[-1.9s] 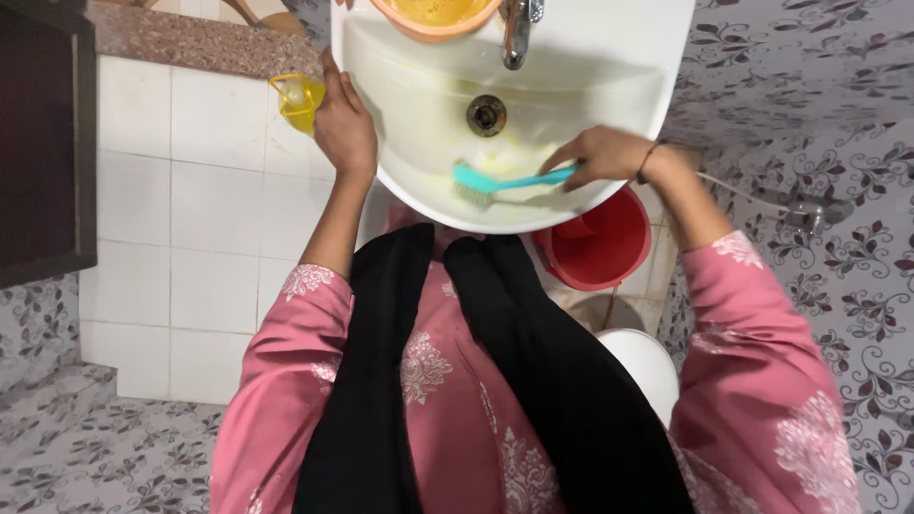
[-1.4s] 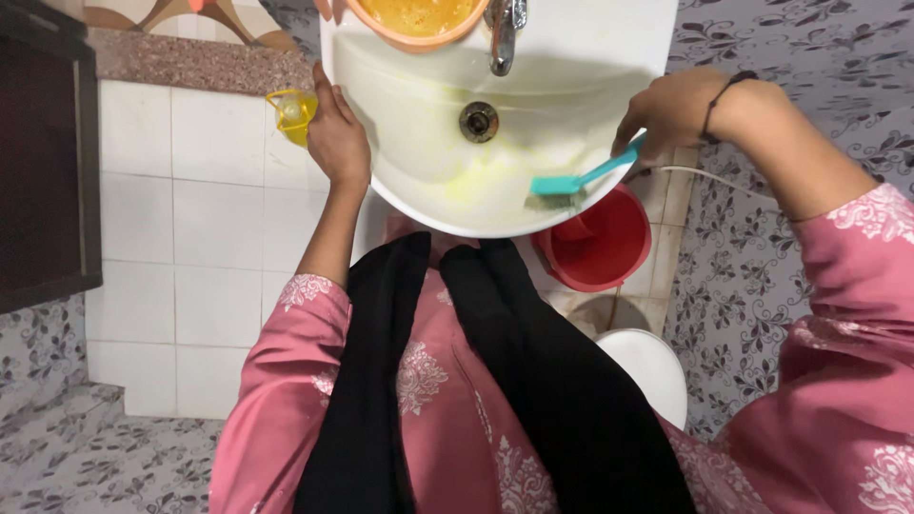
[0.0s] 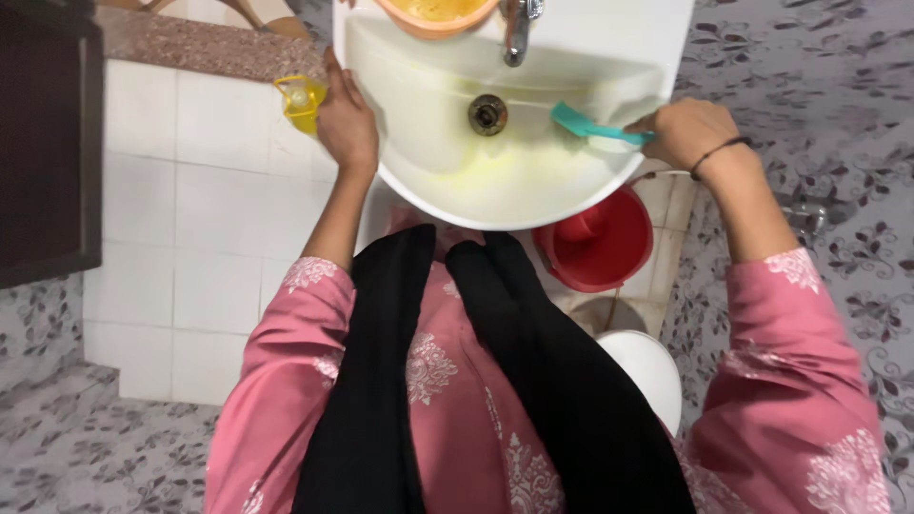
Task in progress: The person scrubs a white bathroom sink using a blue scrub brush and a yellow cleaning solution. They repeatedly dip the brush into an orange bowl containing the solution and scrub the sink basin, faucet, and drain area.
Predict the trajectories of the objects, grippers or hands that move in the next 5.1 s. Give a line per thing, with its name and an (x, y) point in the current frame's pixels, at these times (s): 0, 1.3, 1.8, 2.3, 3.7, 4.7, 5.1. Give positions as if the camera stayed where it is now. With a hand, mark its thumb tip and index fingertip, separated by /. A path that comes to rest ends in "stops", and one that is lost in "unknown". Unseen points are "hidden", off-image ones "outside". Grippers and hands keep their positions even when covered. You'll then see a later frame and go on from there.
turquoise scrub brush: (611, 133) (413, 109) (423, 116) (419, 95) (411, 89) (447, 146) (514, 202)
left hand: (347, 75)/(327, 48) (341, 70)/(333, 48) (349, 69)/(328, 43) (351, 71)/(331, 45) (338, 70)/(341, 64) stops
right hand: (643, 156)/(627, 140) (438, 158)/(430, 120) (444, 159)/(441, 125) (449, 149)/(438, 117) (437, 127)/(428, 97) (486, 179)/(459, 142) (555, 215)/(524, 189)

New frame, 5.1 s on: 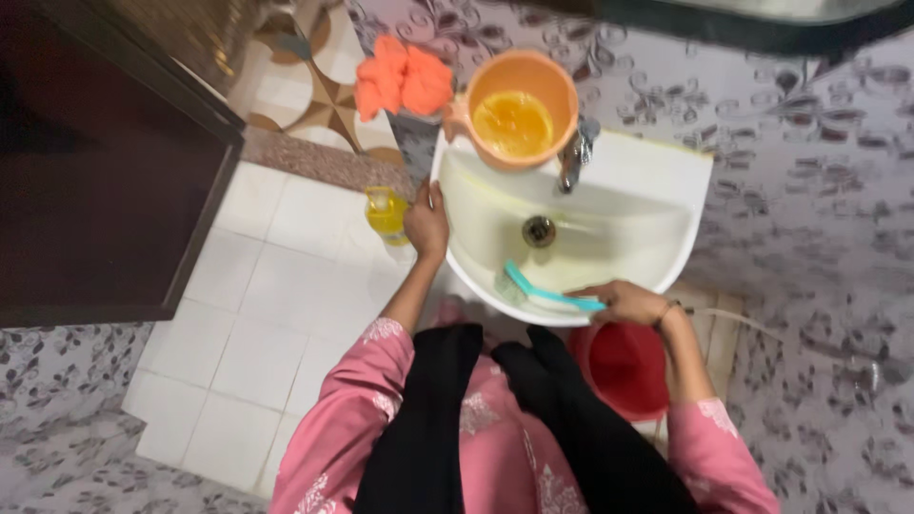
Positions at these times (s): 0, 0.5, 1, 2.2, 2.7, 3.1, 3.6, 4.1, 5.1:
turquoise scrub brush: (554, 297) (544, 251) (496, 213) (661, 271) (624, 242) (610, 263) (641, 196) (617, 198) (654, 222)
right hand: (591, 314)/(564, 287) (567, 267)/(545, 244) (510, 246)/(505, 223) (682, 290)/(676, 287) (634, 258)/(635, 263) (632, 280)/(623, 261) (651, 245)/(655, 215) (649, 237)/(645, 219) (662, 258)/(666, 245)

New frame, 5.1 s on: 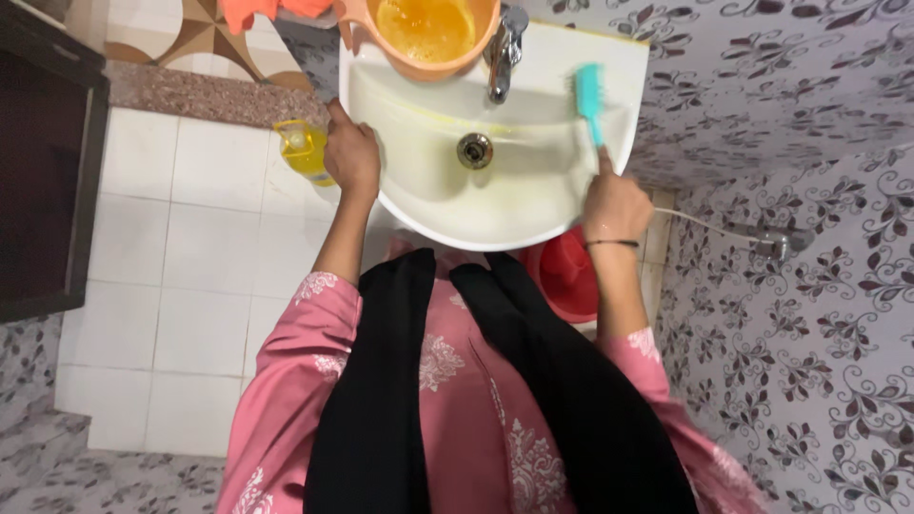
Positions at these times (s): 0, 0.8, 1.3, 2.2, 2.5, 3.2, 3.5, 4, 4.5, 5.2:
turquoise scrub brush: (596, 131) (558, 121) (562, 128) (574, 104) (595, 159) (526, 149) (496, 144) (440, 118) (543, 183) (470, 26)
right hand: (605, 169)/(608, 155) (571, 175)/(575, 146) (571, 172)/(573, 142) (592, 150)/(597, 126) (610, 209)/(614, 182) (541, 167)/(545, 158) (511, 157)/(511, 145) (473, 137)/(463, 125) (582, 202)/(579, 185) (509, 31)/(503, 14)

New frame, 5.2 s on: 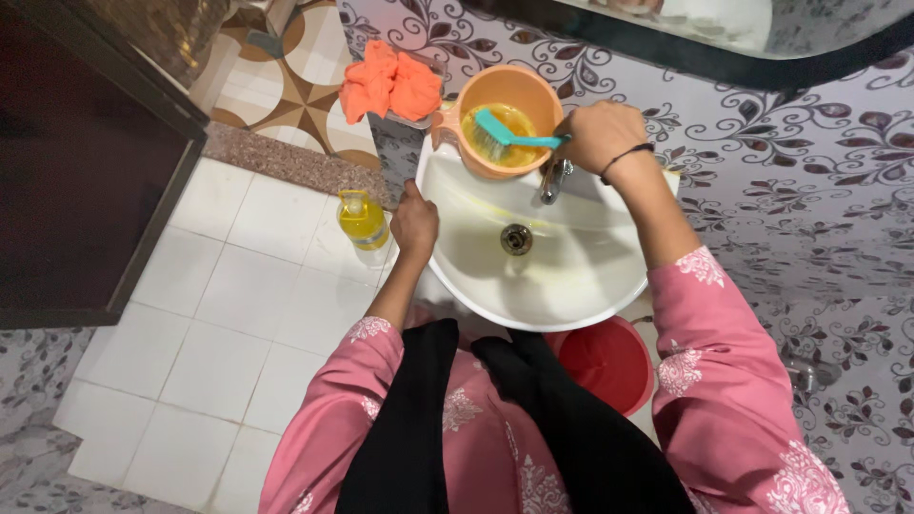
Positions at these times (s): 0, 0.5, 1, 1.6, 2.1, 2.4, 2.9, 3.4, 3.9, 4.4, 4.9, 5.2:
turquoise scrub brush: (530, 140) (560, 158) (588, 281) (525, 220) (534, 223) (622, 247) (518, 207) (521, 224) (477, 211) (572, 250) (590, 250) (465, 221)
right hand: (562, 148)/(557, 134) (585, 171)/(572, 179) (610, 313)/(608, 285) (551, 249)/(532, 227) (563, 254)/(546, 233) (647, 284)/(630, 261) (549, 237)/(527, 222) (540, 241)/(522, 232) (506, 239)/(494, 227) (590, 266)/(576, 248) (595, 269)/(591, 260) (478, 247)/(477, 227)

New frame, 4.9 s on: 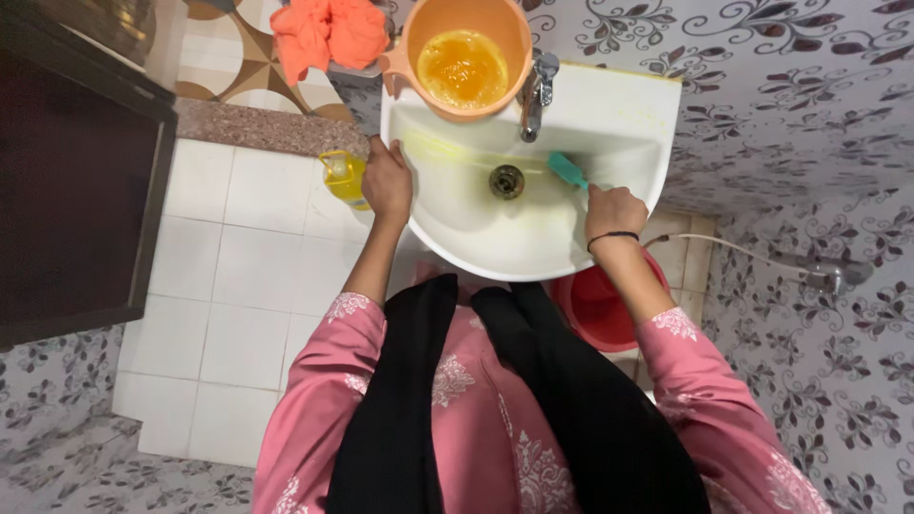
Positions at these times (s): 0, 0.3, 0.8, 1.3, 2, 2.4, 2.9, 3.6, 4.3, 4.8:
turquoise scrub brush: (586, 186) (446, 171) (445, 169) (464, 197) (534, 221) (502, 234) (505, 223) (581, 240) (526, 183) (616, 171)
right hand: (592, 205)/(588, 196) (464, 198)/(460, 176) (462, 199)/(453, 180) (492, 216)/(477, 198) (545, 226)/(530, 212) (530, 241)/(513, 229) (533, 231)/(516, 219) (602, 244)/(576, 235) (530, 197)/(534, 204) (616, 189)/(616, 190)

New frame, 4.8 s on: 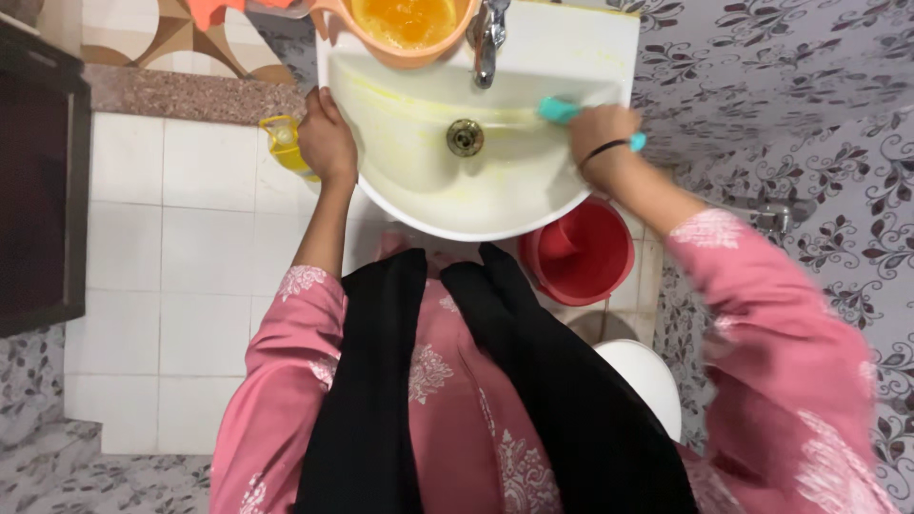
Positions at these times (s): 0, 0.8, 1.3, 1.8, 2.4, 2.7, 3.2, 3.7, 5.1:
turquoise scrub brush: (583, 120) (529, 174) (492, 192) (524, 194) (621, 130) (515, 197) (496, 164) (532, 127) (408, 121)
left hand: (323, 93)/(323, 91) (328, 88)/(321, 102) (331, 89)/(317, 96) (332, 88)/(316, 94) (329, 91)/(316, 99) (329, 87)/(315, 93) (327, 94)/(322, 95) (335, 123)/(323, 111) (332, 125)/(326, 113)
right hand: (583, 139)/(583, 140) (560, 167)/(547, 155) (527, 188)/(506, 185) (541, 189)/(527, 185) (620, 141)/(602, 132) (544, 199)/(523, 196) (515, 168)/(514, 158) (538, 157)/(532, 139) (441, 148)/(428, 128)

